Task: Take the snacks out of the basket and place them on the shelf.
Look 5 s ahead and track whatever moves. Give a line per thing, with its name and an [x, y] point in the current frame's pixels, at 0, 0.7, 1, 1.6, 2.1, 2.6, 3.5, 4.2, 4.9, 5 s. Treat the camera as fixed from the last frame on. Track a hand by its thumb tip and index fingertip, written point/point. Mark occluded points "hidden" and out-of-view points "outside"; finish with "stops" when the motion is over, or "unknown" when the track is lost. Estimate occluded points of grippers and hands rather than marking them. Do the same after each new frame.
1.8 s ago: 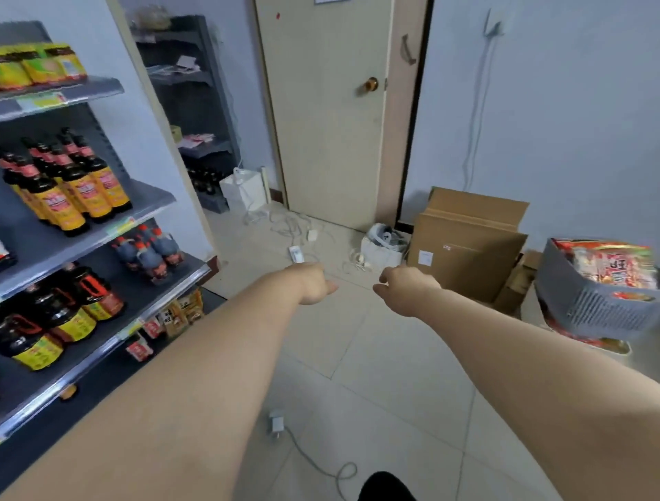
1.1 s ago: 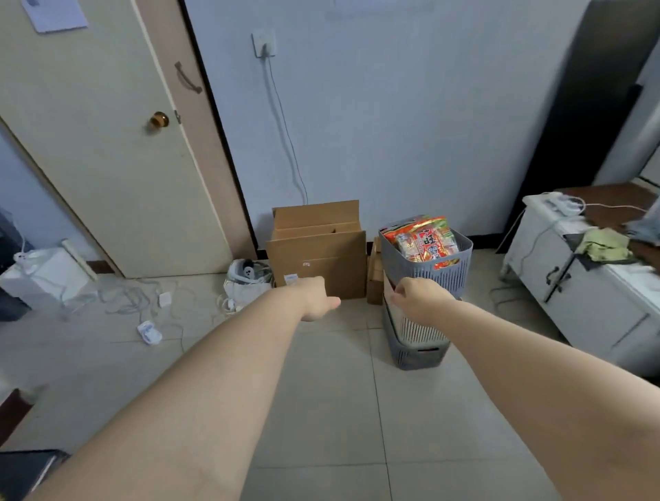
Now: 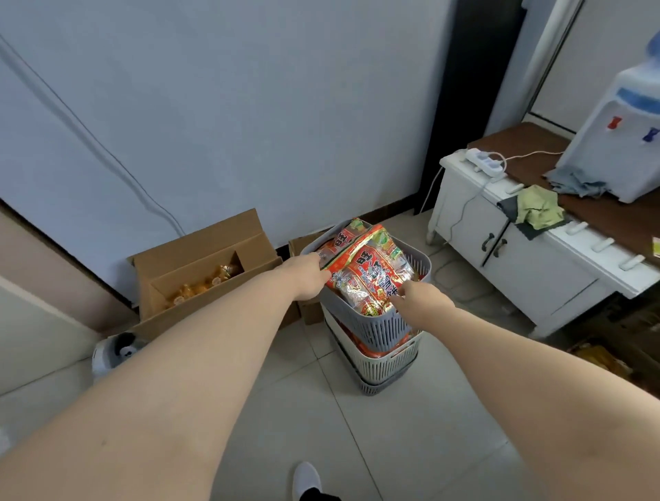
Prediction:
gray plastic basket: [371, 287] [365, 280] [367, 288] [368, 293] [371, 293] [379, 268] [527, 452] outside hidden hidden
red rice cracker bag: [369, 271] [369, 269] [373, 279] [374, 289] [377, 290] [386, 264] [549, 500] outside hidden hidden
red rice cracker bag: [338, 243] [343, 243] [339, 253] [340, 260] [344, 258] [356, 225] [524, 370] outside hidden hidden
left hand: [333, 268]/[323, 261] [331, 224]/[322, 224] [334, 227]/[324, 225] [340, 231]/[330, 241] [337, 236]/[335, 241] [367, 189]/[361, 202] [579, 361]/[545, 345] outside unknown
right hand: [393, 292]/[399, 300] [393, 278]/[399, 283] [391, 277]/[409, 283] [398, 284]/[417, 288] [404, 283]/[418, 289] [417, 262]/[426, 276] outside unknown

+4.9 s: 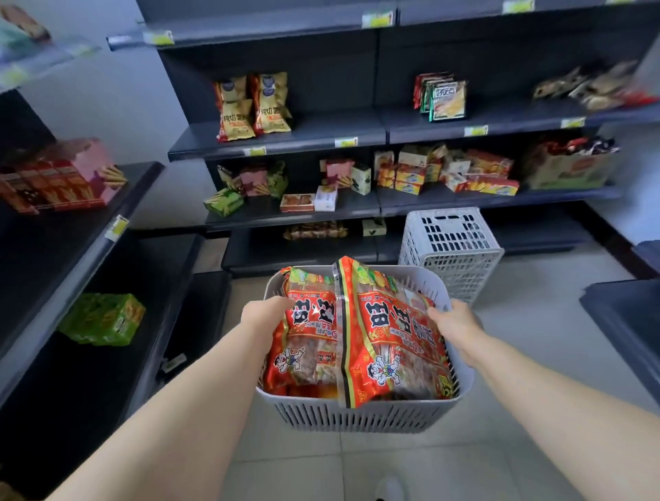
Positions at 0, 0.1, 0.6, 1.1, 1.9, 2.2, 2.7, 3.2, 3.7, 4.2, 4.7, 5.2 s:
gray plastic basket: [363, 349] [378, 322] [429, 258] [450, 225] stops
red rice cracker bag: [394, 333] [412, 302] [459, 227] [476, 194] [483, 188] [482, 192] [484, 194] [486, 188] [490, 139] [473, 118] [415, 86] [326, 16]
red rice cracker bag: [306, 333] [330, 304] [396, 222] [424, 193] [437, 195] [437, 198] [446, 201] stops
left hand: [300, 301]/[286, 312] [321, 274]/[308, 284] [396, 196]/[383, 205] [422, 170]/[410, 178] [435, 178]/[420, 182] [436, 179]/[419, 184] [440, 168]/[428, 167] [479, 170]/[478, 169] [492, 116]/[493, 106] [474, 82]/[468, 79] [397, 70]/[355, 88] [311, 11]/[284, 28]
right hand: [429, 304]/[440, 304] [446, 276]/[455, 277] [486, 215]/[492, 220] [501, 182]/[507, 183] [499, 174]/[505, 177] [500, 180]/[504, 180] [504, 179]/[507, 175] [512, 171]/[507, 172] [506, 153]/[512, 144] [489, 130]/[492, 131] [437, 96]/[437, 98] [353, 22]/[354, 23]

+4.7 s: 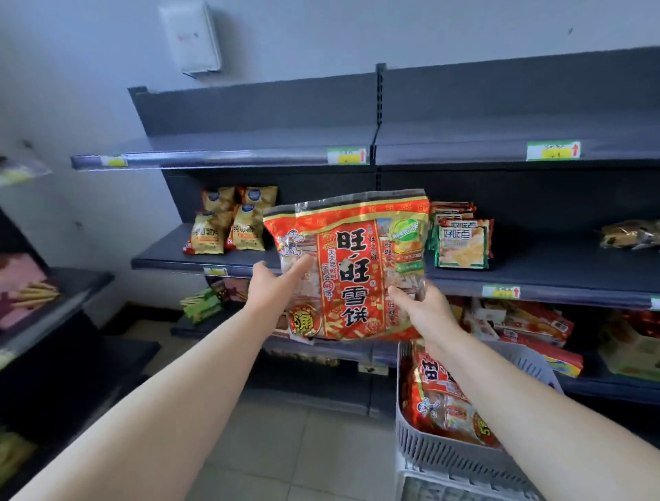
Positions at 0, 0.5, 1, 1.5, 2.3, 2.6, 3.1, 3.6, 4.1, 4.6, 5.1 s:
red rice cracker bag: [349, 269] [222, 179] [190, 93] [163, 79] [185, 112] [186, 112] [173, 107] [180, 111] stops
left hand: [312, 251]/[266, 257] [189, 168]/[164, 182] [154, 87]/[140, 88] [123, 74]/[104, 69] [152, 113]/[148, 104] [150, 112]/[143, 104] [175, 108]/[168, 90] [255, 147]/[267, 129] [359, 255]/[369, 246] [400, 311]/[391, 305] [406, 324]/[396, 321]
right hand: [387, 286]/[394, 284] [264, 177]/[277, 174] [225, 96]/[234, 92] [184, 85]/[191, 79] [168, 128]/[180, 108] [171, 127]/[177, 111] [201, 120]/[205, 108] [289, 166]/[297, 152] [404, 285]/[416, 273] [455, 350]/[459, 345] [450, 366]/[452, 359]

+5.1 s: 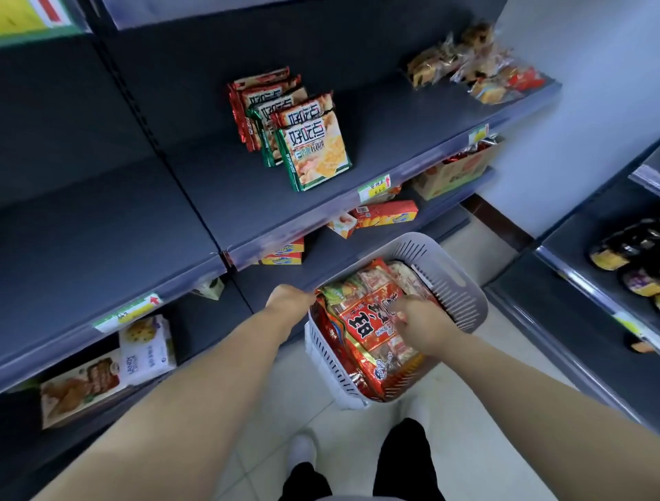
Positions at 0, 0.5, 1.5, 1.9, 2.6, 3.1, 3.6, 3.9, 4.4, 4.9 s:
red rice cracker bag: [366, 325] [375, 326] [395, 263] [402, 250] [417, 241] [412, 235] [310, 220] outside hidden hidden
left hand: [317, 297]/[306, 305] [358, 297]/[345, 311] [401, 249]/[406, 245] [399, 219]/[397, 207] [367, 324]/[364, 331] [364, 310]/[363, 318] [232, 304]/[238, 309] outside unknown
right hand: [396, 319]/[387, 305] [436, 280]/[424, 277] [437, 275]/[425, 221] [438, 251]/[438, 224] [454, 246]/[464, 229] [457, 240]/[461, 222] [390, 252]/[391, 214] [153, 405]/[139, 321] unknown

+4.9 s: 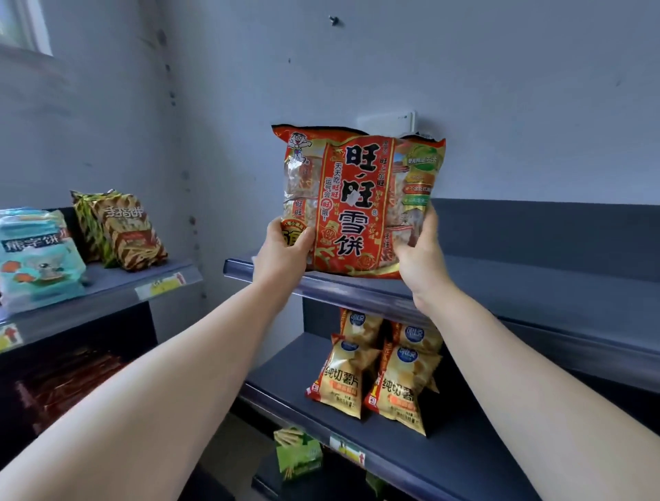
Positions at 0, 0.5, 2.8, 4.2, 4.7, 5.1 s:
red rice cracker bag: [357, 204] [335, 225] hidden hidden hidden hidden
left hand: [312, 219]/[290, 219] [306, 241]/[294, 221] outside outside outside outside
right hand: [396, 228]/[414, 198] [344, 245]/[368, 209] unknown

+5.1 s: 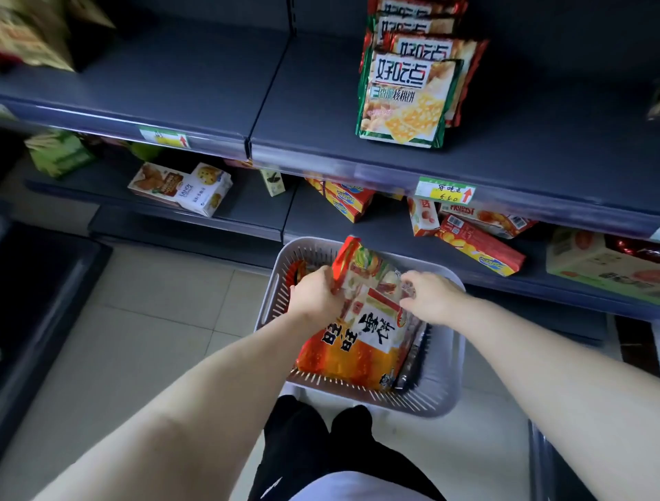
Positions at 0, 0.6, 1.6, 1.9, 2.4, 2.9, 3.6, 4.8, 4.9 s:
large orange rice cracker bag: [361, 318] [378, 292] [154, 228] outside hidden hidden hidden hidden hidden
left hand: [339, 292]/[337, 292] [354, 228]/[355, 225] [133, 187]/[137, 183] outside unknown
right hand: [401, 298]/[401, 272] [397, 298]/[411, 282] [272, 270]/[283, 242] outside/[2, 74] unknown

